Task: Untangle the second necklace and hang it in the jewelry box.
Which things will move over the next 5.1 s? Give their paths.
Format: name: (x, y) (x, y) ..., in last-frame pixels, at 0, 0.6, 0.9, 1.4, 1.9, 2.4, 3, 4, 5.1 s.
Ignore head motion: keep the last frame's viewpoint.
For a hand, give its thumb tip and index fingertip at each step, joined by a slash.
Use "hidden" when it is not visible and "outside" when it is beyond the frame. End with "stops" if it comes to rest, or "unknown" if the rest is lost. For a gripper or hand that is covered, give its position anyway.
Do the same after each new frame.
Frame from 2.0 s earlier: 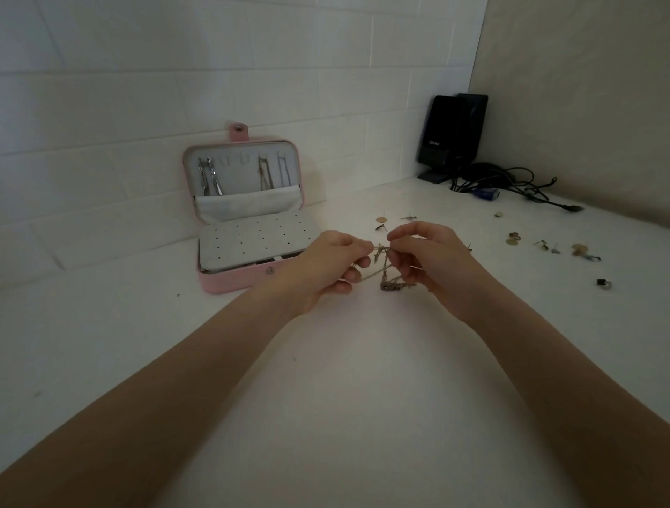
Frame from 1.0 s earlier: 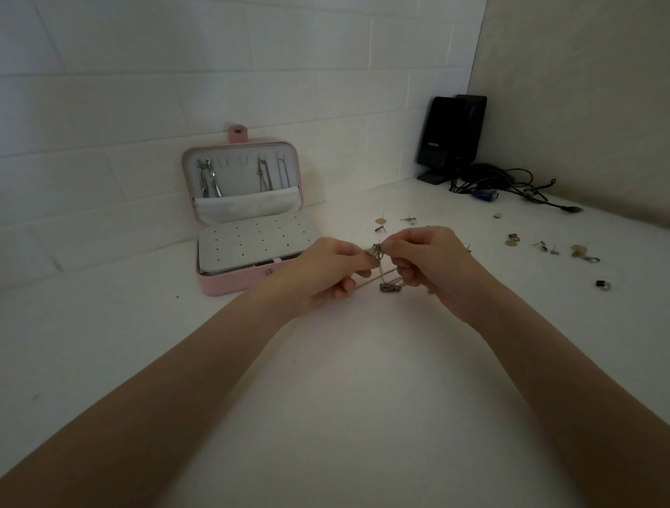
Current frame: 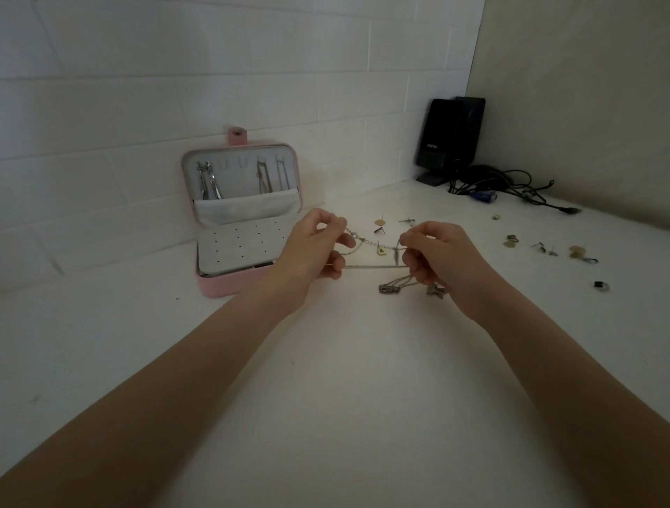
thin chain necklace with heart pendant: (373, 247) (353, 250) (364, 200) (325, 189) (303, 227) (261, 213) (234, 121) (199, 124) (213, 148)
left hand: (343, 220)/(342, 229) (324, 181)/(326, 186) (344, 138)/(360, 148) (316, 88)/(319, 67) (304, 115)/(314, 107) (279, 146)/(298, 158) (219, 126)/(233, 143) (199, 96)/(209, 108) (214, 139)/(214, 143)
right hand: (402, 239)/(401, 246) (397, 249)/(383, 245) (385, 249)/(371, 249) (379, 235)/(367, 234) (321, 129)/(313, 131) (315, 99)/(289, 97) (308, 29)/(302, 40) (221, 79)/(214, 89) (211, 124)/(214, 133)

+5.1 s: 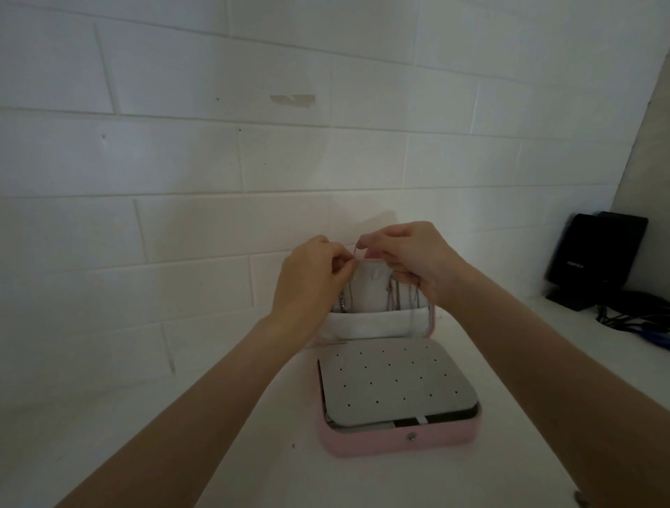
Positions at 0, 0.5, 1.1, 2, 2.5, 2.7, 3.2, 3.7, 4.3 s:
thin chain necklace with heart pendant: (353, 262) (350, 282) (354, 268) (361, 280) (361, 296) (353, 293) (354, 288) (355, 286) (366, 297)
left hand: (356, 252)/(352, 254) (350, 264)/(336, 282) (343, 262)/(331, 277) (340, 282)/(334, 284) (358, 307)/(359, 297) (363, 291)/(358, 288) (347, 276)/(336, 286) (343, 283)/(336, 285) (348, 330)/(361, 308)
right hand: (360, 239)/(359, 248) (378, 248)/(382, 265) (386, 263)/(389, 280) (387, 279)/(388, 291) (363, 282)/(368, 292) (354, 273)/(356, 279) (366, 259)/(370, 278) (371, 281)/(380, 298) (408, 297)/(401, 299)

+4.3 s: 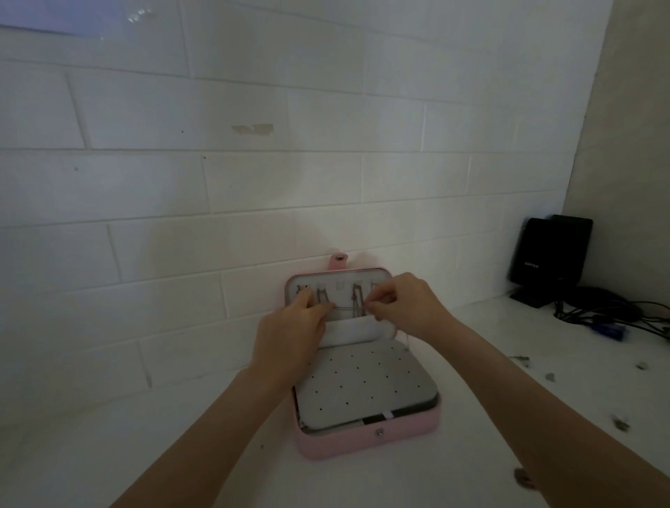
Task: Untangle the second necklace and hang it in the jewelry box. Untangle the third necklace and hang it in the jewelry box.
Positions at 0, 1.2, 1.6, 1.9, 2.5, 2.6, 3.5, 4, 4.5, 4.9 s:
thin chain necklace with heart pendant: (333, 305) (319, 295) (321, 298) (331, 300) (332, 270) (331, 266) (321, 297) (326, 300) (322, 303) (327, 305)
left hand: (317, 336)/(328, 315) (303, 284)/(298, 291) (307, 289)/(305, 295) (333, 308)/(329, 314) (327, 293)/(323, 293) (325, 290)/(320, 296) (327, 289)/(328, 284) (322, 293)/(323, 294) (317, 298)/(317, 300) (375, 299)/(377, 296)
right hand: (370, 303)/(365, 305) (341, 270)/(344, 274) (350, 292)/(353, 294) (336, 302)/(339, 303) (342, 245)/(335, 243) (339, 241)/(330, 238) (329, 291)/(322, 291) (339, 295)/(333, 293) (342, 304)/(331, 308) (387, 296)/(373, 302)

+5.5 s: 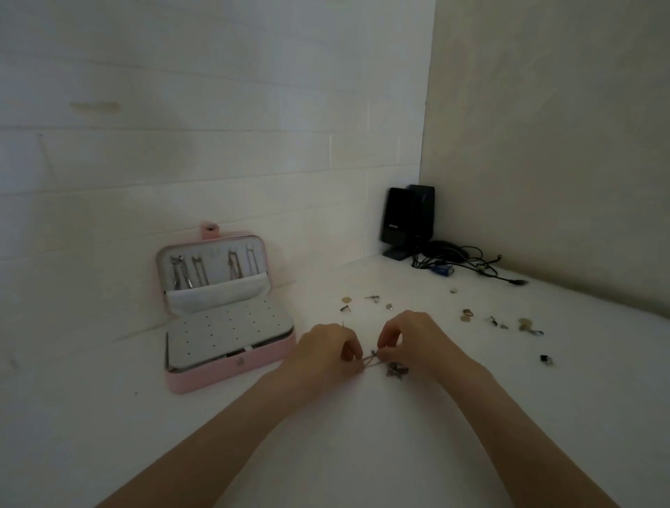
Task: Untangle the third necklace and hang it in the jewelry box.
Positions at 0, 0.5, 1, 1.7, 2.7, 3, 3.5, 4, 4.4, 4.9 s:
thin chain necklace with chunky pendant: (370, 359) (366, 342) (372, 324) (317, 277) (333, 329) (349, 349) (339, 354) (336, 350) (330, 354) (332, 355)
left hand: (362, 357)/(362, 349) (354, 363)/(357, 361) (336, 317)/(337, 324) (301, 200)/(312, 206) (328, 278)/(329, 289) (346, 334)/(351, 339) (350, 321)/(343, 324) (337, 316)/(340, 324) (341, 325)/(333, 332) (338, 329)/(331, 336)
right hand: (376, 347)/(375, 346) (379, 316)/(374, 319) (385, 302)/(380, 306) (344, 333)/(335, 327) (343, 310)/(333, 315) (353, 316)/(348, 323) (347, 318)/(341, 325) (343, 319)/(338, 327) (345, 313)/(342, 314) (336, 328)/(335, 330)

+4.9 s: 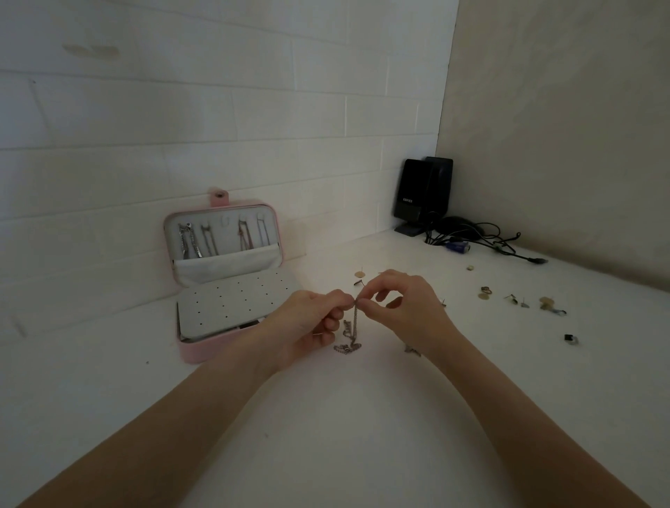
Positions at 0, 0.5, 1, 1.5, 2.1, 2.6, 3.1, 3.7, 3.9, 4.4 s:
left hand: (356, 303)/(350, 309) (353, 312)/(349, 315) (356, 315)/(354, 323) (363, 317)/(363, 317) (364, 320)/(363, 316) (370, 307)/(367, 306) (361, 287)/(361, 294) (351, 293)/(339, 287) (350, 295)/(341, 289) (359, 309)/(360, 296)
right hand: (354, 302)/(354, 303) (352, 306)/(355, 306) (354, 318)/(353, 324) (360, 317)/(360, 321) (362, 317)/(355, 333) (362, 305)/(365, 309) (364, 289)/(369, 303) (352, 296)/(360, 274) (354, 299)/(358, 276) (364, 304)/(373, 281)

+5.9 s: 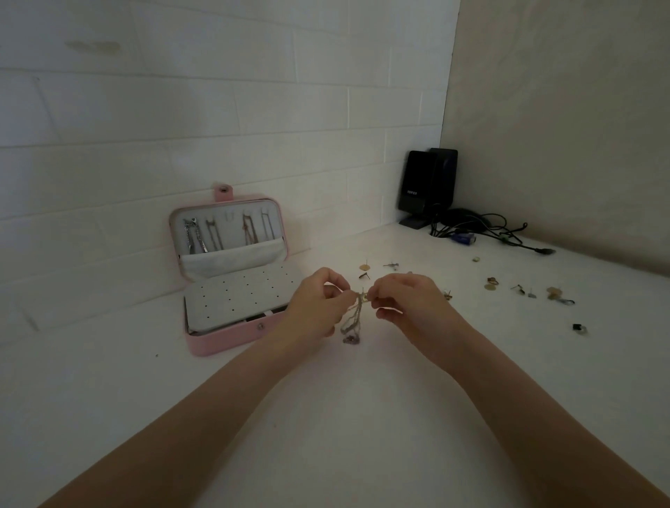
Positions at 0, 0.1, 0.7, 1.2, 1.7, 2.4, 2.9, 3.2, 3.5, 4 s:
thin chain necklace with chunky pendant: (355, 318) (354, 316) (357, 288) (354, 276) (337, 289) (338, 274) (328, 276) (302, 233) (292, 284) (335, 316)
left hand: (352, 293)/(350, 290) (350, 290)/(352, 291) (343, 263)/(339, 266) (316, 254)/(339, 279) (308, 233)/(324, 239) (322, 194)/(328, 198) (347, 194)/(355, 169) (281, 135)/(295, 108) (306, 228)/(299, 181) (353, 291)/(354, 255)
right hand: (372, 293)/(366, 300) (373, 289)/(373, 291) (366, 277)/(363, 264) (383, 281)/(381, 275) (363, 301)/(353, 310) (352, 293)/(346, 310) (340, 322)/(322, 308) (331, 327)/(327, 331) (351, 309)/(354, 308) (353, 297)/(345, 290)

